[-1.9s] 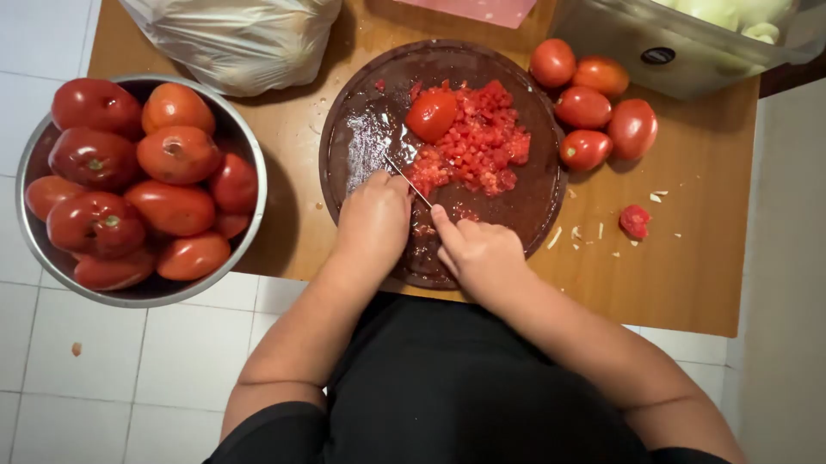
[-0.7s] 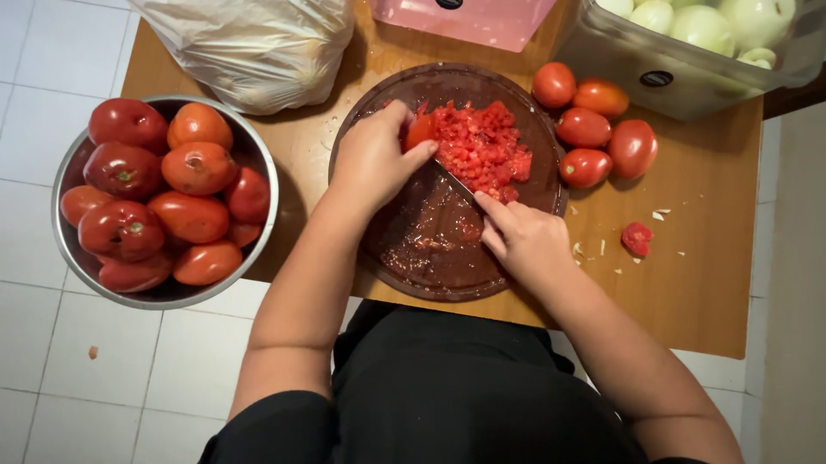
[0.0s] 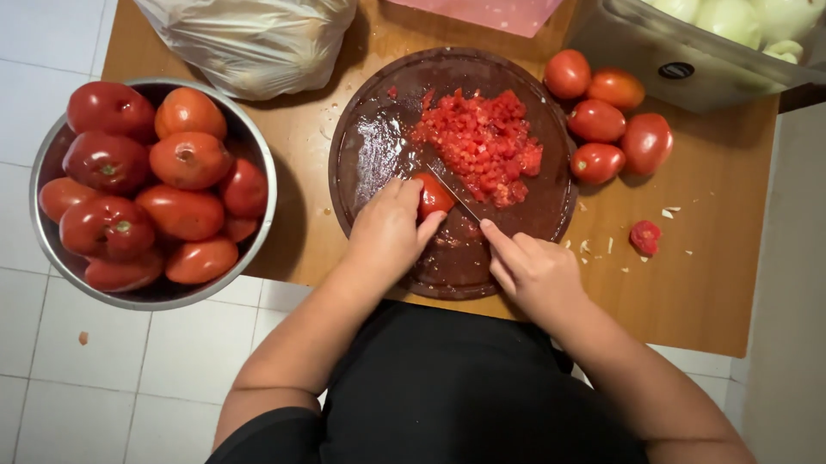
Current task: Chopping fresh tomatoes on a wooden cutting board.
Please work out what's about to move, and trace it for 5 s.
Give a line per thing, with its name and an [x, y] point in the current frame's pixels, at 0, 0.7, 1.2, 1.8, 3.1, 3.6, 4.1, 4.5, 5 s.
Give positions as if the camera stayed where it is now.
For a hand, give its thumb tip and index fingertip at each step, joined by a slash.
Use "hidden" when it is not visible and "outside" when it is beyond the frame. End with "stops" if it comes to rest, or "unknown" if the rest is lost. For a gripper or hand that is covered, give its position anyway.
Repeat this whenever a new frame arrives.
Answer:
small kitchen knife: [465, 206] [432, 179] [431, 190] [427, 193] [432, 203] [441, 209] [425, 202] [466, 233] [506, 235]
left hand: [439, 219]/[419, 186] [433, 215]/[421, 184] [432, 215]/[411, 184] [429, 219]/[407, 190] [419, 215]/[413, 208] [421, 213]/[412, 205] [420, 215]/[412, 208] [421, 224]/[424, 157] [426, 227]/[437, 180]
right hand: [497, 245]/[484, 224] [465, 224]/[454, 198] [467, 237]/[454, 210] [463, 241]/[451, 215] [466, 250]/[456, 224] [478, 261]/[467, 231] [455, 251]/[444, 221] [499, 280]/[493, 253] [537, 284]/[528, 262]

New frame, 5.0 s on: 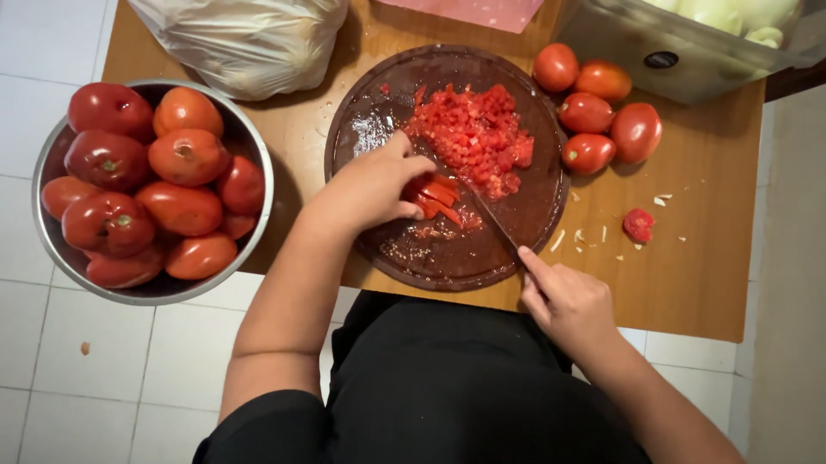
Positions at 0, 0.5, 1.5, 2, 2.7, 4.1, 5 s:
small kitchen knife: [499, 226] [468, 202] [468, 206] [458, 197] [467, 200] [434, 177] [444, 193]
left hand: [419, 219]/[429, 173] [434, 239]/[418, 185] [446, 220]/[430, 183] [438, 202]/[423, 172] [451, 203]/[433, 169] [438, 198]/[427, 178] [431, 201]/[421, 171]
right hand: [532, 273]/[521, 251] [496, 248]/[489, 227] [500, 252]/[491, 229] [494, 245]/[485, 223] [501, 245]/[491, 224] [460, 224]/[451, 201] [471, 238]/[463, 215]

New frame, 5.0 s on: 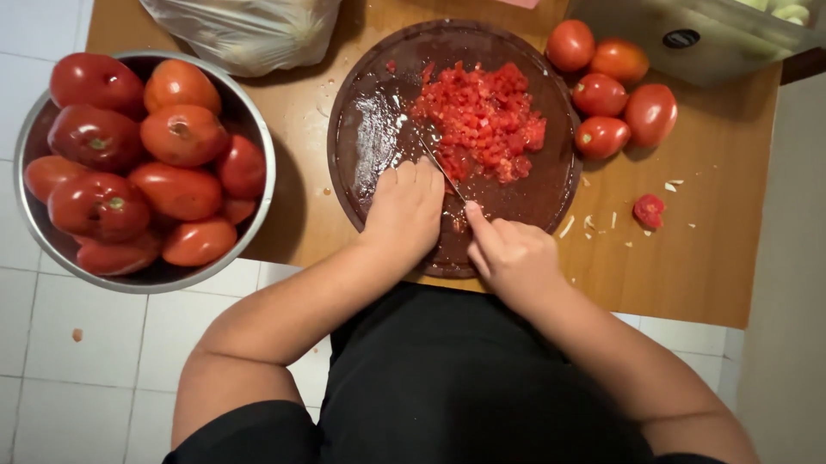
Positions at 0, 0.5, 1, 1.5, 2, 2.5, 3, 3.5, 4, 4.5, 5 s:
small kitchen knife: [450, 183] [443, 181] [449, 189] [436, 176] [432, 190] [420, 177] [456, 192] [452, 131] [494, 154] [523, 184] [567, 231]
skin-side-up tomato piece: [447, 171] [443, 177] [435, 186] [432, 188] [437, 179] [432, 176] hidden hidden hidden hidden hidden
pile of diced tomato: [483, 119] [483, 119] [483, 119] [483, 119] [483, 119] [483, 119] [483, 119] [471, 107] [479, 102] [475, 96] [475, 96]
left hand: [437, 191]/[427, 159] [432, 189]/[425, 169] [429, 194]/[419, 174] [429, 197]/[418, 178] [429, 194]/[420, 191] [420, 199]/[409, 205] [426, 172]/[416, 183] [407, 138]/[385, 114] [434, 137]/[414, 108] [473, 135]/[464, 108] [597, 167]/[612, 118]
right hand: [478, 230]/[469, 207] [475, 231]/[466, 206] [480, 241]/[472, 212] [469, 229]/[458, 202] [461, 242]/[453, 213] [452, 223]/[440, 198] [501, 237]/[487, 210] [492, 162]/[480, 139] [552, 193]/[542, 165] [561, 219]/[557, 197] [600, 260]/[602, 243]

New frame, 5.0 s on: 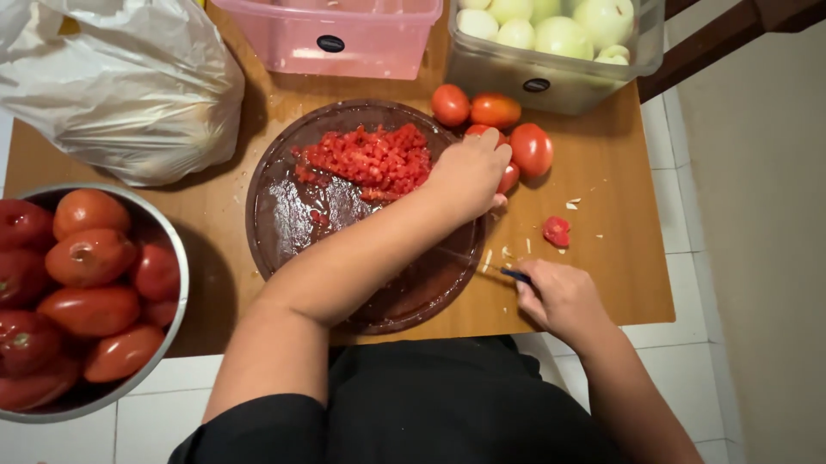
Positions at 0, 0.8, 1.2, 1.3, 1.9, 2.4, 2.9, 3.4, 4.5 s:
small kitchen knife: [484, 264] [433, 198] [432, 192] [425, 193] [515, 222] [407, 249] [389, 253] [408, 264] [395, 261]
plum tomato: [501, 174] [412, 229] [423, 222] [425, 220] [375, 243] [347, 255] [347, 263] [341, 253] [338, 255]
tomato stem-end cap: hidden hidden hidden hidden [527, 228] [509, 224] stops
left hand: [498, 203]/[496, 161] [391, 219]/[411, 194] [402, 218]/[421, 193] [404, 218]/[423, 191] [392, 268]/[380, 211] [361, 282]/[362, 234] [355, 291]/[363, 244] [343, 278]/[355, 229] [348, 277]/[350, 254]
right hand: [518, 283]/[516, 268] [417, 266]/[451, 203] [430, 251]/[460, 210] [431, 247]/[461, 216] [539, 218]/[547, 257] [452, 275]/[430, 250] [429, 268]/[437, 260] [447, 274]/[449, 265] [452, 278]/[420, 257]

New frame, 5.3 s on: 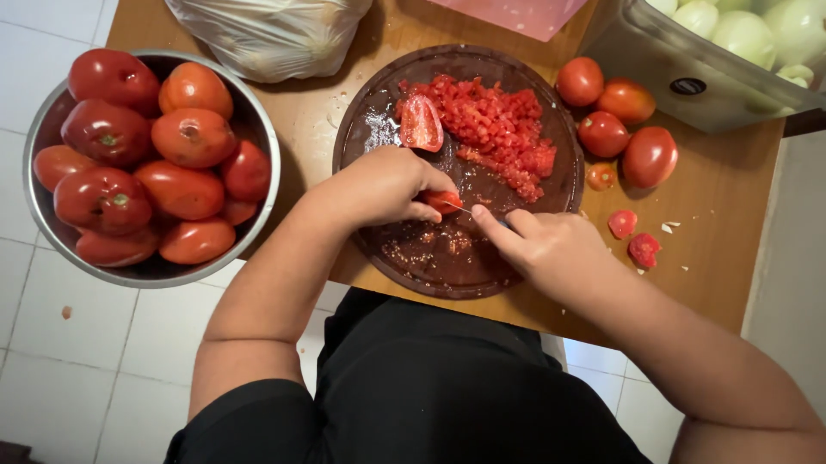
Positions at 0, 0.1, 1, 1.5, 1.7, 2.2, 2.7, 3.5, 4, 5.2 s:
small kitchen knife: [462, 209] [463, 210] [484, 205] [508, 203] [509, 218] [478, 211] [483, 222] [482, 230] [518, 248] [507, 188]
plum tomato: [440, 201] [440, 201] [451, 157] [464, 214] [461, 208] [460, 207] [465, 211] [472, 218] [470, 220] [491, 204]
left hand: [434, 223]/[441, 206] [433, 224]/[438, 206] [455, 167]/[464, 154] [468, 221]/[465, 190] [462, 226]/[443, 191] [453, 235]/[440, 189] [450, 241]/[440, 198] [453, 226]/[460, 204] [462, 230]/[454, 205] [489, 223]/[483, 197]
right hand: [501, 237]/[480, 211] [500, 239]/[483, 211] [526, 240]/[506, 211] [541, 231]/[531, 210] [544, 257]/[536, 231] [513, 257]/[497, 228] [518, 272]/[508, 240] [523, 269]/[505, 242] [559, 280]/[545, 248] [525, 245]/[521, 216]

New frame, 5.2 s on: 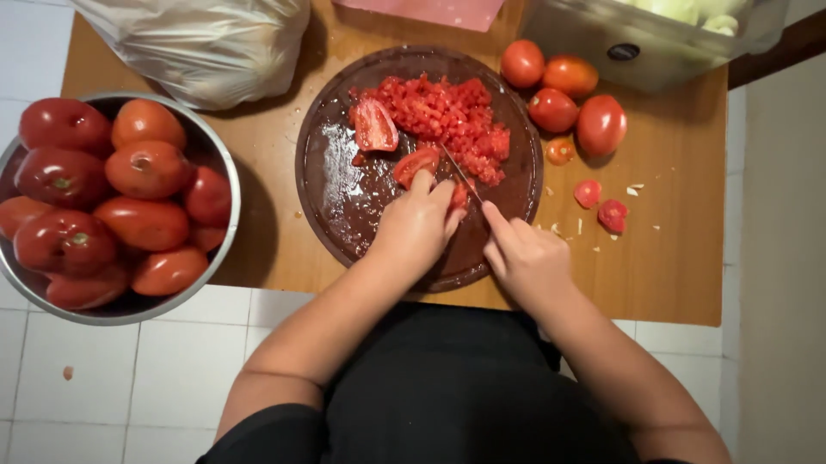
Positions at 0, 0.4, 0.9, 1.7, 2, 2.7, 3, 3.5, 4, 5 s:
small kitchen knife: [467, 179] [469, 185] [464, 202] [449, 187] [465, 201] [457, 184] [447, 198] [469, 179] [463, 174] [419, 180]
thick tomato slice: [416, 165] [416, 165] [416, 165] [416, 165] [416, 165] [416, 165] [416, 165] [387, 144] [397, 185] [403, 182]
left hand: [458, 216]/[448, 190] [456, 220]/[442, 188] [450, 224]/[439, 194] [450, 215]/[439, 199] [452, 211]/[440, 200] [444, 217]/[427, 207] [440, 204]/[431, 207] [400, 157]/[403, 144] [410, 194]/[409, 182] [421, 201]/[416, 192]
right hand: [494, 231]/[485, 204] [496, 234]/[488, 207] [493, 250]/[483, 224] [475, 236]/[468, 210] [492, 250]/[482, 222] [489, 236]/[479, 207] [475, 247]/[463, 220] [506, 228]/[493, 200] [500, 220]/[487, 196] [456, 221]/[443, 196]

